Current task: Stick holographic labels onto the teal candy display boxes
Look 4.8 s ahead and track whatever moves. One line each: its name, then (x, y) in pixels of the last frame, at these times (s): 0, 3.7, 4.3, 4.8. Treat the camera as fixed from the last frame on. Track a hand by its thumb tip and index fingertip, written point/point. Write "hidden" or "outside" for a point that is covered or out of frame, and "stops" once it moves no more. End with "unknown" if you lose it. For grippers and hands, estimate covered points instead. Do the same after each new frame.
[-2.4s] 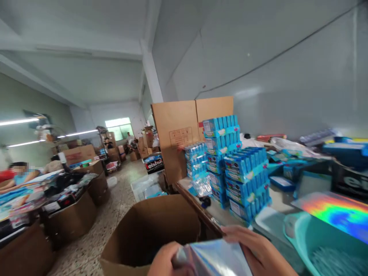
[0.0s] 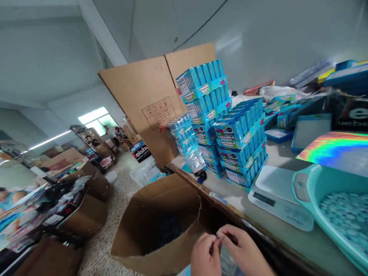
holographic label sheet with white back: (224, 264) hidden outside (230, 275)

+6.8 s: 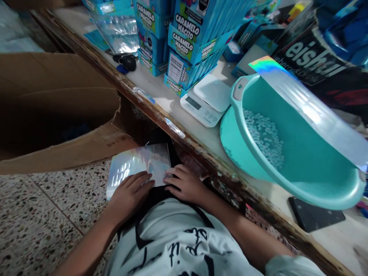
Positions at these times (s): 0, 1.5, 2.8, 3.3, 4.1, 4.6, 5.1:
holographic label sheet with white back: (139, 169) (133, 164) hidden hidden (347, 43) stops
left hand: (147, 190)/(155, 183) (161, 175)/(161, 172) (115, 180)/(118, 180) unknown
right hand: (165, 189)/(164, 181) (168, 175)/(165, 175) unknown

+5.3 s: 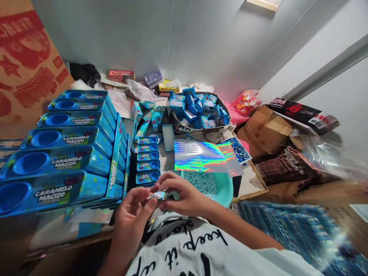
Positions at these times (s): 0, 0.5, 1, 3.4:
holographic label sheet with white back: (198, 156) (198, 156) (198, 156) (186, 134)
small holographic label strip: (158, 195) (158, 193) (155, 187) hidden
left hand: (153, 197)/(147, 194) (157, 192)/(153, 189) (147, 185)/(146, 179) (203, 151)/(191, 146)
right hand: (159, 208)/(158, 199) (163, 195)/(166, 189) (165, 187)/(165, 182) (227, 154)/(219, 150)

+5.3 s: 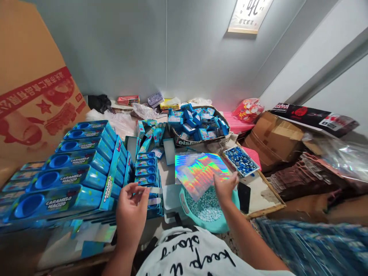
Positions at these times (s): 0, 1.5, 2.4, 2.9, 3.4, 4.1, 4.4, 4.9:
holographic label sheet with white back: (219, 167) (219, 167) (219, 167) (219, 167) (182, 153) (188, 147) (187, 145) hidden
holographic label sheet with white back: (198, 176) (199, 170) (198, 173) (208, 163) (205, 169) (218, 155) (217, 153) (214, 155)
left hand: (149, 188)/(138, 185) (142, 186)/(141, 178) (175, 205)/(179, 194) (183, 171)/(182, 164) (183, 165)/(183, 160) (183, 164)/(180, 156) (183, 165)/(180, 155) (176, 165)/(174, 157)
right hand: (211, 171)/(221, 166) (159, 187)/(164, 188) (198, 179)/(200, 180) (209, 178)/(207, 178) (206, 181)/(196, 187) (211, 177)/(207, 172) (210, 174)/(206, 169) (205, 177)/(203, 170)

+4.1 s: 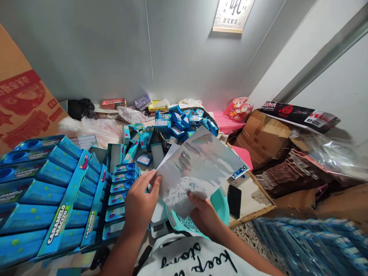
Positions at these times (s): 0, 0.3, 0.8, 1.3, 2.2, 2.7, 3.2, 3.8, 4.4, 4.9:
holographic label sheet with white back: (171, 155) (170, 153) hidden hidden (167, 158) (160, 167) (186, 180) (187, 172) stops
holographic label sheet with white back: (195, 169) (195, 167) (192, 169) (192, 170) (195, 173) (190, 189) (182, 183) (182, 177) stops
small holographic label strip: hidden hidden hidden hidden hidden hidden (122, 210) (127, 196) (129, 194) (126, 196)
left hand: (160, 179)/(158, 170) (160, 181)/(157, 169) (152, 182)/(150, 172) (156, 189)/(155, 182) (156, 185)/(156, 173) (154, 221)/(153, 205) (120, 210)/(116, 207) (124, 191)/(123, 195) (124, 192)/(117, 184) (116, 194)/(116, 184)
right hand: (191, 192)/(188, 185) (189, 190)/(187, 182) (184, 194)/(184, 183) (186, 194)/(185, 180) (190, 195)/(189, 181) (178, 218)/(182, 194) (186, 197)/(198, 185) (131, 192)/(134, 188) (134, 191)/(141, 189) (139, 195)/(150, 195)

